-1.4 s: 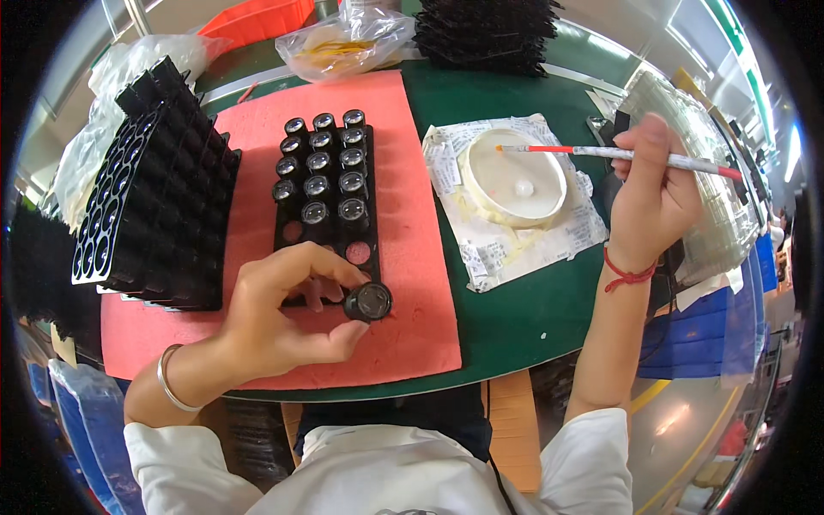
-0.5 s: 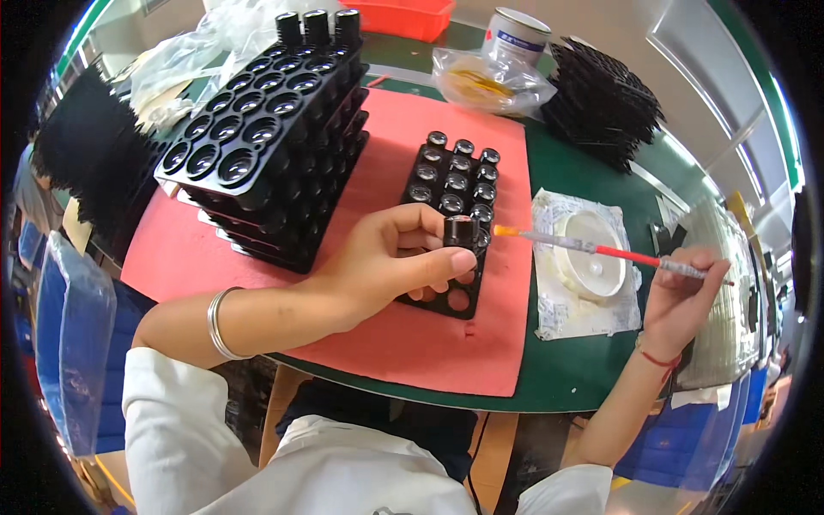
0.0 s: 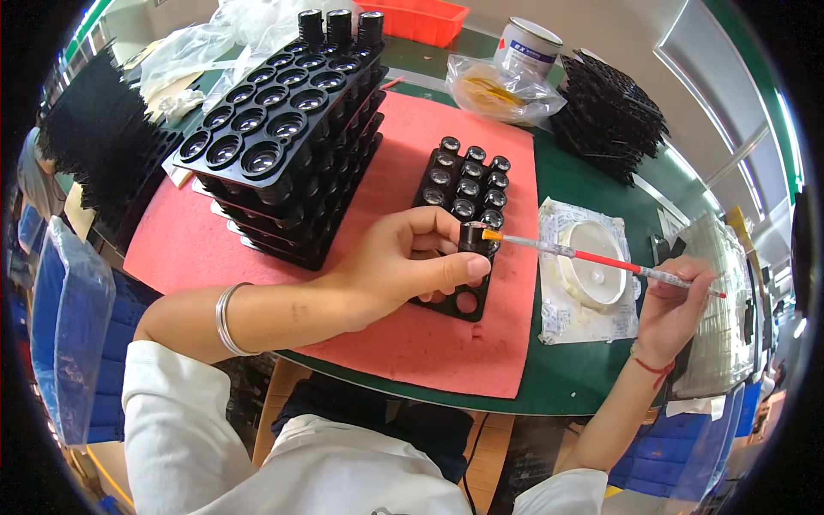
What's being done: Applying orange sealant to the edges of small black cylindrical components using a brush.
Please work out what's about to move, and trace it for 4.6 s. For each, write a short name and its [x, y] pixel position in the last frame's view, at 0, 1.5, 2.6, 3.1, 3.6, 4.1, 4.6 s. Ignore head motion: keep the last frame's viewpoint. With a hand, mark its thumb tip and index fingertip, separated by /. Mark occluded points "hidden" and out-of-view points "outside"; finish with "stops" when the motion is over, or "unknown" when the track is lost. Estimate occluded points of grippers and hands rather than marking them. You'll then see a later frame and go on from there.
red and white paintbrush: [608, 263] [644, 231] [684, 279] [676, 269] [663, 252] [617, 252] [611, 249]
small black cylindrical component: [474, 241] [343, 27] [360, 35] stops
small black cylindrical component: [433, 200] [433, 200] [433, 200] [458, 242] [482, 240] [484, 227] [486, 227]
left hand: [484, 263]/[470, 254] [347, 36]/[333, 22] [420, 210]/[419, 178] [454, 248]/[469, 219] [485, 266]/[482, 241] [493, 247]/[480, 237] [493, 248]/[484, 234]
right hand: [715, 276]/[685, 277] [709, 254]/[690, 248] [725, 276]/[706, 272] [701, 251]/[684, 260] [734, 268]/[710, 273] [720, 275]/[692, 273] [708, 266]/[682, 268]

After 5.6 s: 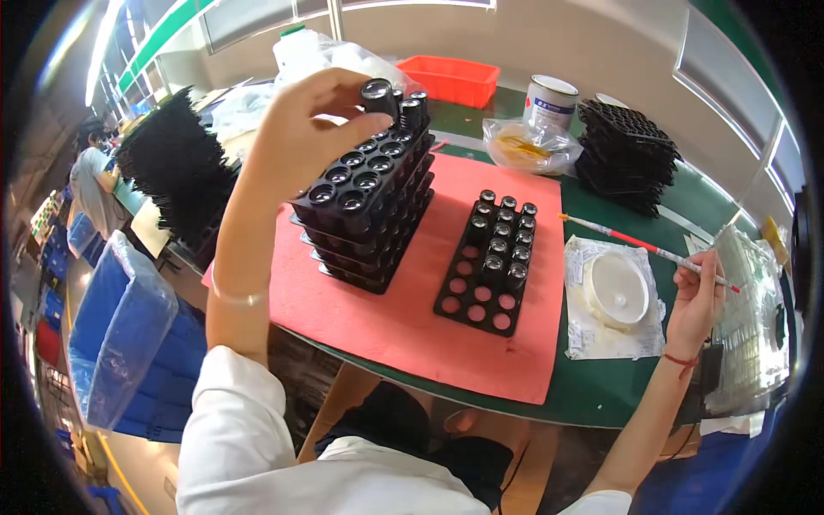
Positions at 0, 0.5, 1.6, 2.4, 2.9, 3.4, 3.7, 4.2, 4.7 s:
red and white paintbrush: [651, 248] [649, 250] [689, 284] [635, 261] [619, 267] [624, 260] [642, 247] [664, 236] [669, 238]
small black cylindrical component: [492, 269] [492, 269] [490, 275] [504, 251] [504, 251] [507, 255] [505, 278] [356, 96] [358, 106]
left hand: [390, 128]/[385, 95] [382, 122]/[366, 118] [483, 280]/[489, 260] [506, 265]/[507, 259] [506, 264]/[506, 260] [502, 264]/[510, 260] [485, 299]/[493, 257] [360, 103]/[352, 97] [360, 115]/[354, 110]
right hand: [713, 258]/[699, 260] [705, 250]/[689, 253] [715, 258]/[698, 272] [718, 267]/[696, 272] [702, 268]/[680, 274] [691, 259]/[673, 267] [705, 253]/[688, 258] [722, 255]/[706, 252] [722, 256]/[710, 250]

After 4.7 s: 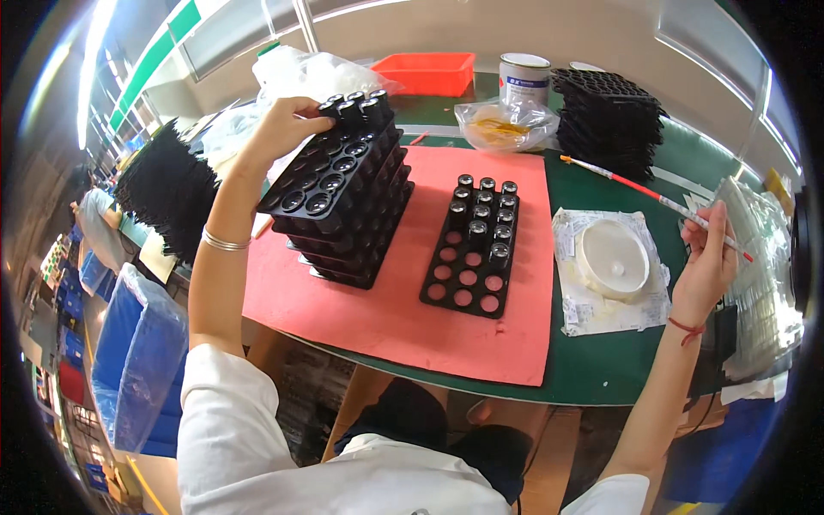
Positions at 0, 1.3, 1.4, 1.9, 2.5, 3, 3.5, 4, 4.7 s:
red and white paintbrush: [659, 198] [682, 249] [690, 260] [686, 266] [657, 223] [609, 249] [603, 244] [612, 236] [641, 211]
small black cylindrical component: [498, 255] [498, 255] [497, 261] [452, 287] [462, 282] [471, 249] [472, 249] [473, 253] [326, 119]
left hand: [329, 123]/[324, 119] [499, 266]/[481, 247] [497, 270]/[492, 252] [449, 290]/[457, 270] [464, 296]/[476, 269] [473, 262]/[472, 254] [474, 263]/[474, 259] [471, 266]/[479, 254] [331, 128]/[323, 119]
right hand: [720, 210]/[706, 206] [725, 222]/[708, 225] [729, 230]/[712, 235] [712, 234]/[695, 244] [732, 212]/[712, 224] [713, 226]/[686, 237] [694, 225]/[671, 234] [698, 221]/[676, 233] [707, 213]/[688, 215]

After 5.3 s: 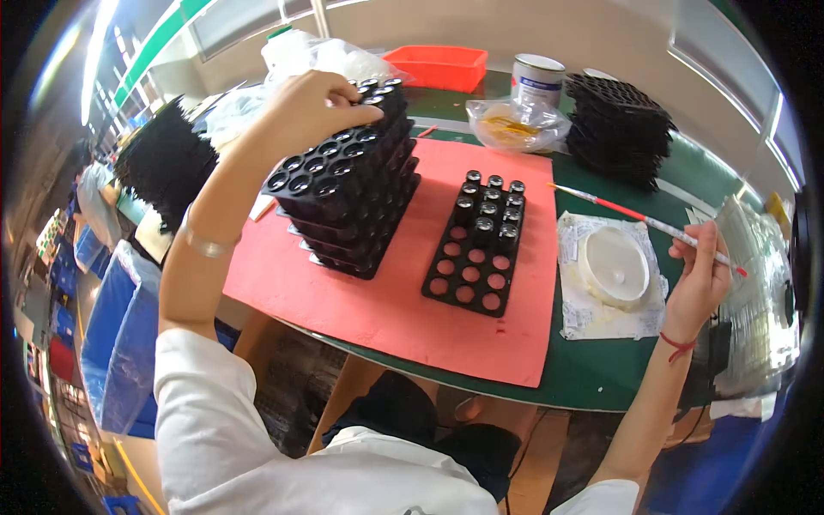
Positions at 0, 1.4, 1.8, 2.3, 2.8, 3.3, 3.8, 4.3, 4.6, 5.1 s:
red and white paintbrush: [651, 221] [704, 279] [693, 266] [648, 223] [623, 239] [623, 243] [638, 235] [649, 227] [653, 227] [657, 234]
small black cylindrical component: [483, 230] [498, 292] [503, 292] [504, 235] [508, 236] [508, 240] [507, 243] [352, 98] [347, 107] [353, 108]
left hand: [369, 114]/[347, 104] [486, 297]/[514, 274] [492, 303]/[515, 275] [506, 246]/[501, 252] [511, 248]/[504, 254] [506, 255]/[506, 252] [500, 261]/[511, 242] [359, 115]/[348, 94] [351, 121]/[338, 111] [374, 125]/[361, 100]
right hand: [711, 227]/[691, 227] [715, 243]/[705, 269] [738, 236]/[712, 258] [734, 230]/[712, 233] [717, 229]/[694, 237] [713, 229]/[692, 238] [717, 228]/[698, 238] [708, 220]/[688, 228] stops

